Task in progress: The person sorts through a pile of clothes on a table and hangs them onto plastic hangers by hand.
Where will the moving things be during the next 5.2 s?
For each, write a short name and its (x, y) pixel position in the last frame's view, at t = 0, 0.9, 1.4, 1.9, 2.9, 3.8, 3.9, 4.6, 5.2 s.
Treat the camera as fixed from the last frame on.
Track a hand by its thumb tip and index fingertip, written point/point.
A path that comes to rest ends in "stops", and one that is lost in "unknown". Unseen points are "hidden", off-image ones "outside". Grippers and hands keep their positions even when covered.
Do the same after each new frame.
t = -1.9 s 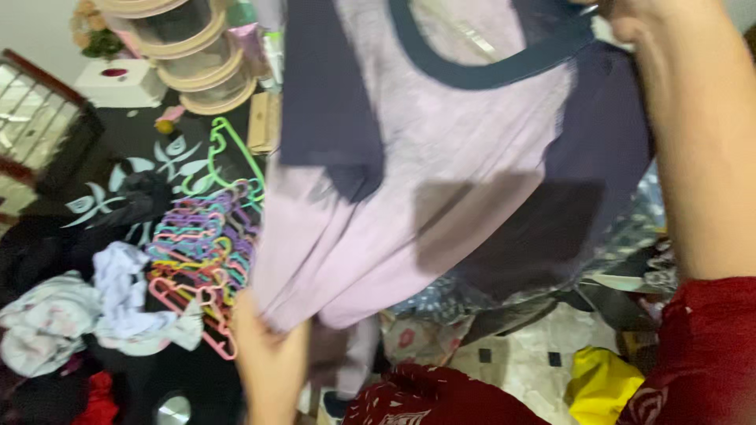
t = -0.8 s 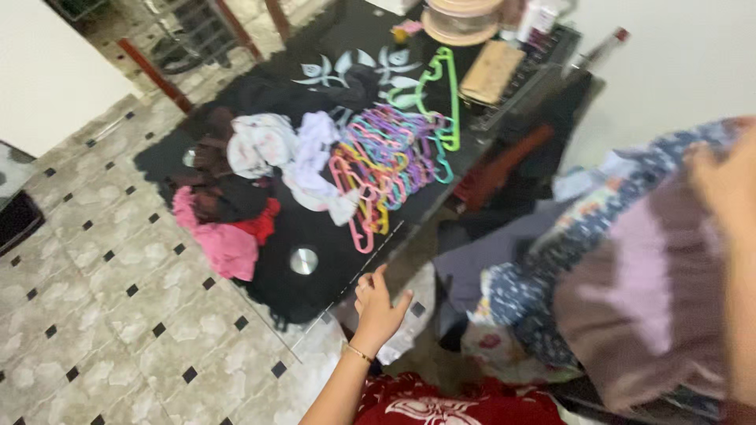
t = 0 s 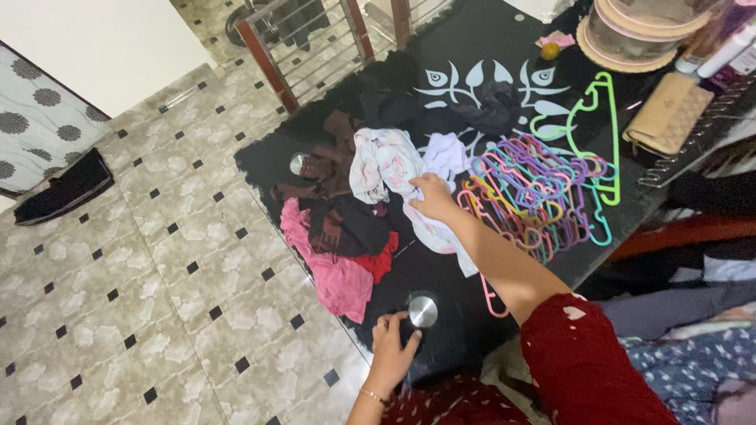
light blue printed pajama pants: (387, 168) (387, 168) (426, 95) (420, 181) (390, 256) (386, 255) (390, 261) (425, 239) (455, 215)
green plastic hanger: (593, 136) (593, 136) (593, 136) (593, 136) (584, 118) (701, 88) (689, 100) (608, 67) (474, 92)
left hand: (418, 333)/(405, 313) (437, 247)/(414, 239) (407, 270)/(396, 269) (330, 234)/(341, 224) (381, 225)/(360, 206) (445, 206)/(427, 182) (495, 208)/(475, 181) (538, 184)/(522, 178) (458, 162)/(453, 157)
right hand: (412, 201)/(414, 180) (415, 195)/(409, 164) (429, 31)/(421, 22) (496, 75)/(471, 86) (573, 136)/(577, 138) (677, 141)/(656, 146) (666, 154)/(638, 176) (606, 125)/(592, 144) (465, 179)/(474, 153)

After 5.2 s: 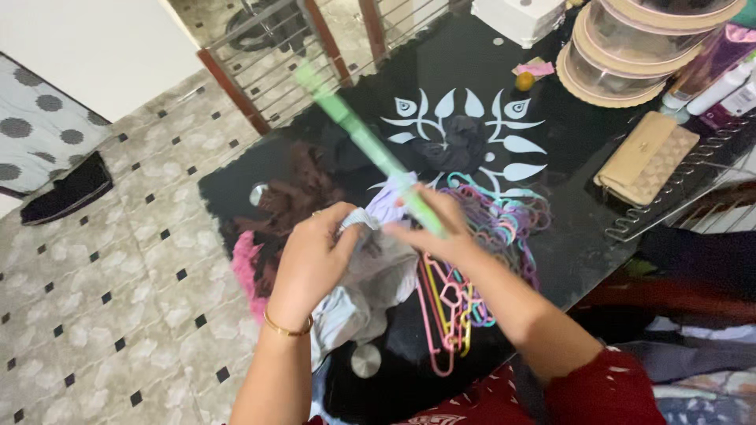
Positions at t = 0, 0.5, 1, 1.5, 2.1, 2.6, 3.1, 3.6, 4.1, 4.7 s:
light blue printed pajama pants: (360, 277) (305, 262) (330, 275) (335, 351) outside outside outside (663, 405) outside outside
green plastic hanger: (378, 153) (344, 193) (400, 276) (394, 392) outside outside outside outside outside outside
left hand: (360, 227)/(360, 218) (138, 266)/(133, 257) (191, 258)/(205, 254) outside outside outside outside outside outside (711, 370)/(671, 364)
right hand: (388, 231)/(399, 203) (381, 211)/(385, 198) (410, 264)/(405, 253) (409, 334)/(396, 321) outside outside unknown

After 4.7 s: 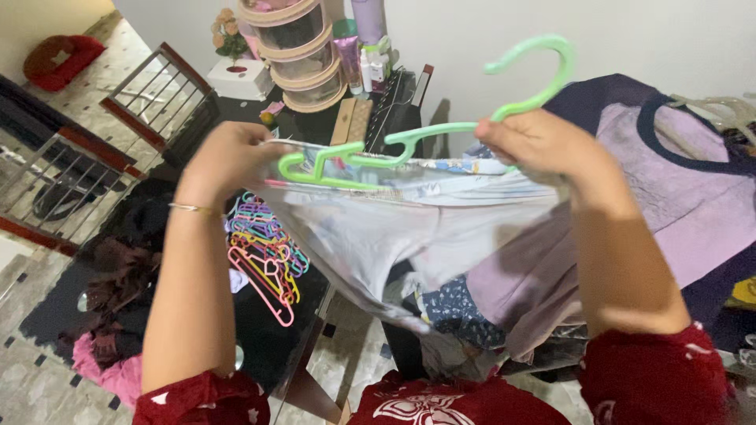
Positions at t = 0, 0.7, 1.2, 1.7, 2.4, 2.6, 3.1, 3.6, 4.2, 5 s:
light blue printed pajama pants: (396, 230) (523, 166) (596, 186) (588, 189) (436, 233) stops
green plastic hanger: (449, 136) (597, 23) (751, 86) (696, 92) hidden hidden hidden hidden hidden hidden
pink shorts: (109, 372) (109, 372) (109, 372) (109, 372) (109, 372) (115, 352) (185, 324) (138, 287) (57, 264) (213, 330)
pink plastic hanger: (262, 283) (262, 283) (262, 283) (262, 283) (262, 283) (262, 283) (262, 283) (262, 283) (262, 283) (281, 262)
left hand: (282, 146)/(277, 157) (446, 167)/(426, 122) (541, 271)/(537, 227) (436, 310)/(414, 278) (214, 372)/(191, 375) (188, 346)/(147, 356) (255, 340)/(247, 320) (175, 328)/(175, 327) (45, 357)/(37, 361) (246, 358)/(230, 354)
right hand: (481, 127)/(495, 156) (642, 0)/(624, 35) outside (682, 123)/(687, 124) (322, 295)/(327, 290) (294, 323)/(300, 320) (241, 303)/(234, 302) (227, 299)/(209, 295) (207, 235)/(192, 234) (305, 272)/(313, 262)

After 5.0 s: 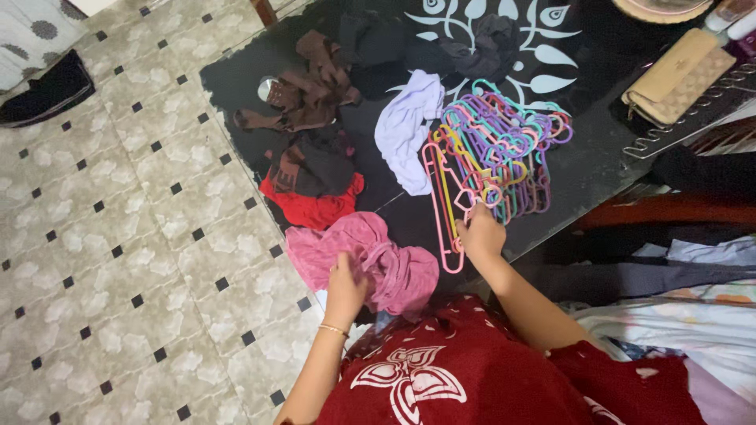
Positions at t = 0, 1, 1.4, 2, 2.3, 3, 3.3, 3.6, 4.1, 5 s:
pink shorts: (366, 262) (374, 275) (351, 281) (300, 296) (265, 300) (496, 47) (633, 25) (636, 94) (643, 82) (643, 82)
pink plastic hanger: (449, 207) (419, 197) (338, 253) (302, 319) (269, 320) outside outside (727, 117) (716, 121) (716, 121)
lavender undergarment: (408, 128) (408, 128) (408, 128) (408, 128) (408, 128) (408, 128) (408, 128) (408, 128) (414, 128) (402, 188)
left hand: (363, 273)/(352, 260) (364, 244)/(363, 249) (302, 255)/(306, 252) (268, 313)/(235, 303) (322, 330)/(305, 304) (412, 223)/(390, 206) (403, 206)/(384, 192) (398, 185)/(384, 168) (390, 159)/(390, 141) (376, 233)/(350, 202)
right hand: (457, 221)/(472, 216) (438, 213)/(439, 196) (381, 262)/(380, 259) (341, 318)/(337, 305) (310, 325)/(304, 305) (556, 15)/outside (709, 43)/(733, 33) (690, 117)/(708, 115) (554, 120)/(561, 108) (422, 156)/(416, 150)

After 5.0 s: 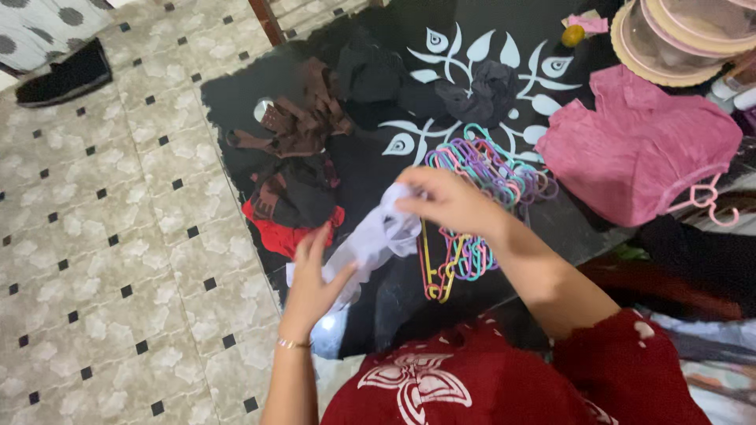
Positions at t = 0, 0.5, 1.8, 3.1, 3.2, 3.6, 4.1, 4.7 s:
lavender undergarment: (372, 242) (365, 265) (349, 283) (336, 276) (334, 278) (342, 283) (328, 292) (608, 138)
coral red plastic hanger: (428, 260) (428, 260) (389, 241) (310, 245) (305, 246) (329, 247) (306, 241) outside
left hand: (352, 270)/(331, 236) (342, 253)/(344, 245) (335, 255)/(327, 234) (269, 270)/(266, 263) (271, 270)/(267, 264) (294, 268)/(291, 260) (273, 249)/(248, 214) (509, 142)/(517, 104)
right hand: (402, 207)/(397, 200) (414, 229)/(415, 217) (432, 261)/(426, 257) (402, 210)/(403, 202) (401, 210)/(399, 200) (380, 241)/(382, 226) (378, 265)/(385, 255) (722, 179)/(704, 184)

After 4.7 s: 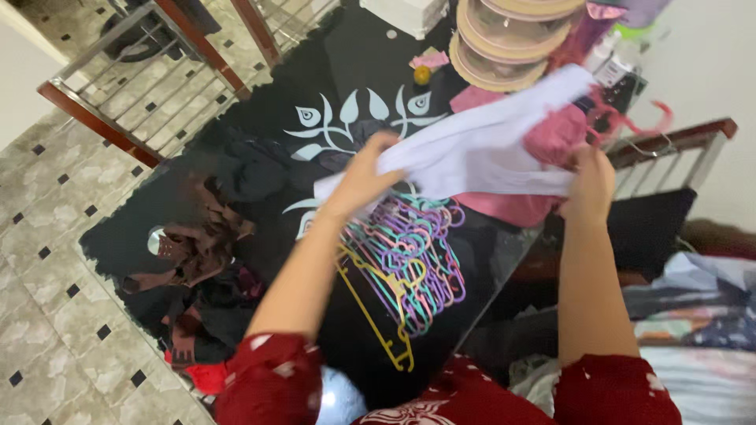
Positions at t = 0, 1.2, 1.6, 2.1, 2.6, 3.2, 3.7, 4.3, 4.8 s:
lavender undergarment: (478, 148) (495, 141) stops
coral red plastic hanger: (602, 124) (573, 165) stops
black shorts: (254, 165) (197, 170) (279, 312) (289, 315) (287, 314) (265, 314) (244, 308) (249, 321) (235, 329)
purple plastic hanger: hidden (377, 266) (377, 266) (377, 266) (380, 259) (313, 288) (282, 276) (334, 256) (243, 325)
yellow plastic hanger: (384, 295) (384, 295) (384, 295) (384, 295) (384, 295) (330, 313) (315, 316) (317, 333) (317, 333)
left hand: (400, 178)/(394, 143) (114, 152)/(103, 105) (150, 254)/(109, 257) (299, 389)/(279, 363) (260, 383)/(259, 383) (266, 381)/(258, 373) (289, 327)/(282, 309) (249, 272)/(238, 263) (150, 316)/(137, 305)
right hand: (581, 148)/(570, 156) (330, 235)/(340, 191) (338, 228)/(340, 226) (414, 275)/(423, 262) (411, 283)/(411, 262) (369, 304)/(363, 276) (361, 298)/(349, 269) (396, 258)/(380, 256) (299, 293)/(296, 292)

